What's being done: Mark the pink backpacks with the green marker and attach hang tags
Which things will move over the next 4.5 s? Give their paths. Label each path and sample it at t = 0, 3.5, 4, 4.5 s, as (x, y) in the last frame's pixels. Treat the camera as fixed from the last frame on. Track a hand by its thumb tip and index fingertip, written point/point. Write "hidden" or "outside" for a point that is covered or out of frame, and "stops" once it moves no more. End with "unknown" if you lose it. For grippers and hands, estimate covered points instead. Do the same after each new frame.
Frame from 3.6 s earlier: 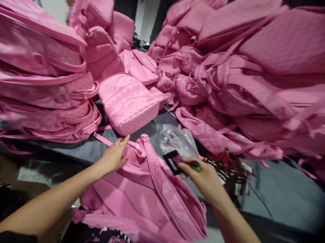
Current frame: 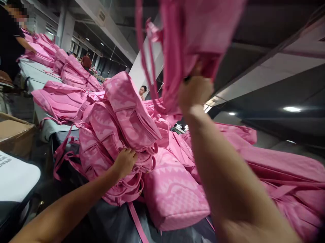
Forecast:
pink patterned backpack: (174, 189) hidden outside outside

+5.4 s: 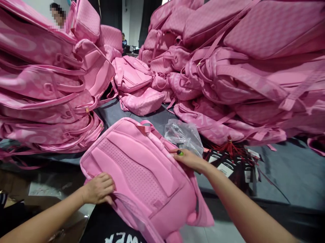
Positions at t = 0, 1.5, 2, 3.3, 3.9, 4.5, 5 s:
pink patterned backpack: (142, 179) (154, 174) (146, 167) (144, 162) (145, 161) (158, 178) (154, 190)
green marker: (180, 153) (202, 176) (186, 160) (181, 150) (182, 151) (176, 168) (164, 178)
left hand: (115, 199)/(112, 187) (159, 157)/(157, 158) (160, 157)/(161, 160) (160, 156)/(161, 157) (160, 156)/(161, 158) (156, 155)/(147, 150) (143, 148)/(154, 135)
right hand: (171, 150)/(170, 150) (224, 159)/(192, 162) (173, 156)/(174, 159) (169, 151)/(172, 155) (169, 152)/(171, 155) (168, 165)/(167, 153) (155, 173)/(150, 164)

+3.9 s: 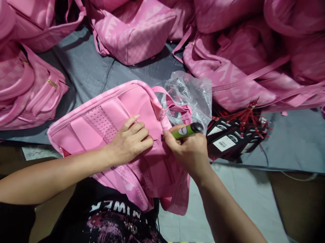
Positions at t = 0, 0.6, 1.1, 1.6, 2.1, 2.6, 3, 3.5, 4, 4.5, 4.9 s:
pink patterned backpack: (124, 145) (134, 193) (131, 192) (134, 179) (134, 164) (126, 163) (127, 163) (130, 160) (131, 160) (130, 160) (126, 159)
green marker: (184, 131) (171, 180) (146, 186) (154, 173) (156, 148) (144, 146) (148, 148) (153, 148) (156, 146) (152, 144) (151, 145)
left hand: (147, 137)/(149, 140) (135, 154)/(118, 143) (117, 131)/(136, 108) (124, 138)/(148, 99) (128, 125)/(132, 87) (126, 121)/(130, 87) (122, 119)/(128, 85) (116, 114)/(127, 85) (132, 122)/(149, 91) (137, 122)/(147, 92) (135, 121)/(145, 93)
right hand: (162, 132)/(165, 136) (156, 168)/(157, 154) (134, 175)/(123, 168) (141, 168)/(142, 151) (142, 146)/(141, 138) (140, 145)/(132, 139) (143, 146)/(134, 141) (147, 145)/(137, 141) (151, 145)/(141, 142) (144, 141)/(137, 143) (144, 142)/(140, 147)

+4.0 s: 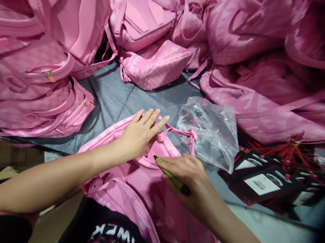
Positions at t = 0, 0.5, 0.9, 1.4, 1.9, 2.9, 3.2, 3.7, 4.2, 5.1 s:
pink patterned backpack: (143, 186) (142, 185) (138, 183) (138, 185) (137, 190) (138, 180) (135, 178) (131, 180) (127, 183) (129, 183)
green marker: (172, 175) (168, 173) (167, 173) (165, 172) (164, 177) (152, 164) (145, 160) (142, 157) (136, 153) (140, 156)
left hand: (148, 143)/(167, 118) (152, 144)/(165, 118) (150, 143)/(162, 118) (150, 144)/(161, 118) (124, 140)/(149, 111) (127, 134)/(131, 109) (127, 132)/(132, 113) (126, 131)/(132, 115) stops
right hand: (166, 173)/(155, 167) (159, 168)/(152, 167) (159, 168)/(154, 172) (157, 168)/(150, 164) (158, 173)/(151, 167) (146, 160)/(141, 156) (137, 152)/(135, 147) (134, 152)/(133, 145) (133, 152)/(132, 145) (131, 153)/(130, 145)

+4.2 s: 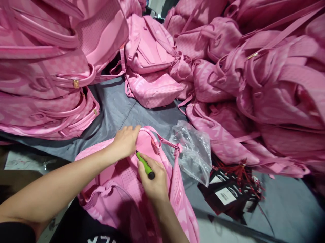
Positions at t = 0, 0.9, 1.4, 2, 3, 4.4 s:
pink patterned backpack: (132, 192) (134, 193) (135, 192) (140, 185) (142, 219) (127, 163)
green marker: (145, 165) (148, 168) (207, 180) hidden hidden (147, 146)
left hand: (133, 142)/(139, 129) (134, 143)/(139, 129) (135, 144)/(139, 129) (135, 145)/(139, 129) (179, 168)/(170, 165) (134, 158)/(122, 140)
right hand: (143, 164)/(141, 157) (141, 164)/(139, 156) (203, 175)/(196, 164) (180, 157)/(179, 153) (214, 211)/(209, 204) (142, 150)/(135, 145)

